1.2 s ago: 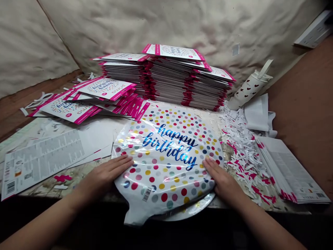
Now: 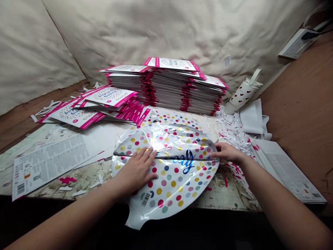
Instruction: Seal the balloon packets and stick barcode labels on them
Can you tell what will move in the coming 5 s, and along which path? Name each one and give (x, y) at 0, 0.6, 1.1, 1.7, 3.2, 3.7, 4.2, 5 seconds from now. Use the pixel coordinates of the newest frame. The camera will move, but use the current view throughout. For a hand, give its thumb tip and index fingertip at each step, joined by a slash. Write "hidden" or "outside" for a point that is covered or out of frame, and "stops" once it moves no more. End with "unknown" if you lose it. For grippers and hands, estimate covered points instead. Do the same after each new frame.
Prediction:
polka-dot birthday foil balloon: (166, 141) (170, 137) (172, 137) (169, 135) (166, 133) (168, 134) (221, 118) (167, 148)
polka-dot birthday foil balloon: (166, 177) (175, 170) (175, 170) (168, 161) (156, 177) (155, 176) (148, 172) (138, 165)
left hand: (155, 171)/(156, 152) (161, 166)/(155, 146) (161, 165)/(157, 145) (183, 170)/(176, 148) (149, 175)/(153, 173) (157, 179)/(155, 169) unknown
right hand: (210, 154)/(209, 153) (208, 138)/(216, 135) (206, 152)/(212, 141) (212, 134)/(215, 128) (158, 163)/(149, 156) (158, 148)/(154, 147) (234, 125)/(232, 133) (187, 163)/(176, 156)

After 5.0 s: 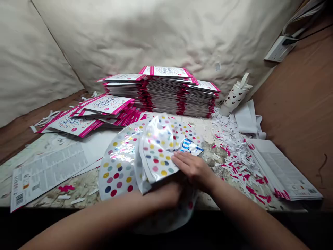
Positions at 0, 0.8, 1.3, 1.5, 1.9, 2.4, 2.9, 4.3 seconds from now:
polka-dot birthday foil balloon: (164, 151) (175, 160) (173, 169) (171, 169) (175, 168) (175, 166) (171, 154) (180, 172)
polka-dot birthday foil balloon: (135, 170) (153, 171) stops
left hand: (191, 202)/(197, 187) (175, 125)/(174, 130) (182, 152)/(187, 144) (172, 138)/(171, 128) (178, 153)/(180, 140) (185, 174)/(191, 159) (158, 154)/(161, 144) (164, 177)/(170, 177)
right hand: (183, 166)/(172, 159) (189, 178)/(179, 174) (191, 179)/(181, 176) (191, 178)/(182, 174) (193, 180)/(188, 178) (194, 185)/(188, 186) (192, 150)/(194, 155) (187, 176)/(183, 174)

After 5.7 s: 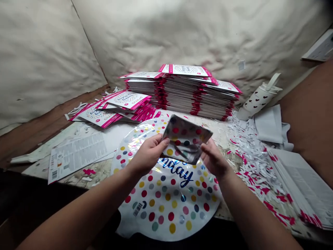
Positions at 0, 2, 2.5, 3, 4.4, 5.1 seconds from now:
polka-dot birthday foil balloon: (186, 139) (218, 140) (211, 159) (204, 166) (194, 153) hidden
white and pink balloon packet: (83, 153) (76, 172) (170, 181) (167, 179) (204, 146) (192, 180)
left hand: (169, 140)/(175, 142) (96, 126)/(95, 122) (187, 168)/(190, 169) (189, 171)/(189, 170) (190, 163)/(187, 130) (183, 161)/(180, 167)
right hand: (204, 142)/(200, 131) (220, 144)/(222, 140) (217, 158)/(218, 158) (208, 157)/(206, 158) (203, 160)/(203, 147) (190, 158)/(184, 158)

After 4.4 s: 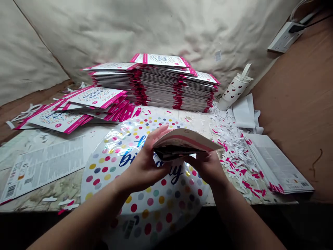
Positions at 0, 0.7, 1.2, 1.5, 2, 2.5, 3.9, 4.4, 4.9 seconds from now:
white and pink balloon packet: (185, 142) (175, 179) (175, 182) (177, 182) (184, 148) (148, 172) (163, 157) (164, 155) (167, 150)
left hand: (171, 163)/(165, 128) (165, 160)/(163, 167) (167, 162)/(165, 173) (167, 164)/(165, 173) (161, 169)/(160, 155) unknown
right hand: (184, 157)/(184, 143) (172, 156)/(167, 157) (173, 159)/(169, 160) (197, 151)/(192, 152) (188, 159)/(178, 146) (167, 168)/(160, 164) (176, 182)/(164, 172) (174, 181)/(168, 171) (172, 164)/(172, 170)

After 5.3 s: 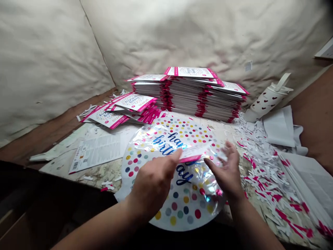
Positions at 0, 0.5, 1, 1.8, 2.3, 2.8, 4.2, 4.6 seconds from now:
polka-dot birthday foil balloon: (174, 167) (171, 163) (177, 169) (186, 174) (192, 146) (184, 138) (168, 136) (166, 136)
white and pink balloon packet: (191, 153) (153, 119) (135, 100) stops
left hand: (173, 170)/(182, 160) (127, 134)/(131, 119) (143, 117)/(146, 108) (147, 188)/(160, 177) (160, 140)/(156, 140) (170, 169)/(171, 151) unknown
right hand: (208, 159)/(221, 147) (195, 173)/(194, 156) (206, 227)/(192, 194) (236, 207)/(225, 196) (228, 160)/(235, 168) (214, 149)/(218, 139) (159, 164)/(146, 151) (151, 158)/(152, 151)

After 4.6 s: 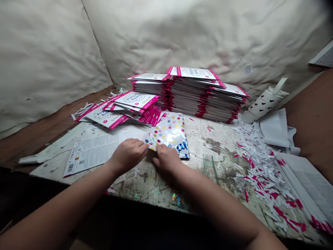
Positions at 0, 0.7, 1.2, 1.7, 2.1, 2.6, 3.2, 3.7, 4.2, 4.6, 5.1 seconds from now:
polka-dot birthday foil balloon: (169, 137) (184, 181) (184, 166) (184, 161) (182, 161) (196, 180) (193, 166) (184, 158) (180, 159) (179, 155) (178, 155)
left hand: (146, 150)/(145, 151) (200, 177)/(210, 170) (175, 154)/(176, 143) (193, 199)/(191, 176) (190, 193)/(190, 172) (178, 189)/(195, 183) (181, 181)/(186, 181) (179, 160)/(179, 165) (180, 171)/(180, 151) (182, 177)/(182, 171) unknown
right hand: (154, 159)/(155, 151) (205, 203)/(194, 198) (214, 171)/(219, 181) (213, 163)/(212, 164) (209, 177)/(204, 172) (213, 191)/(220, 166) (204, 185)/(199, 182) (193, 148)/(191, 148) (181, 156)/(182, 144) stops

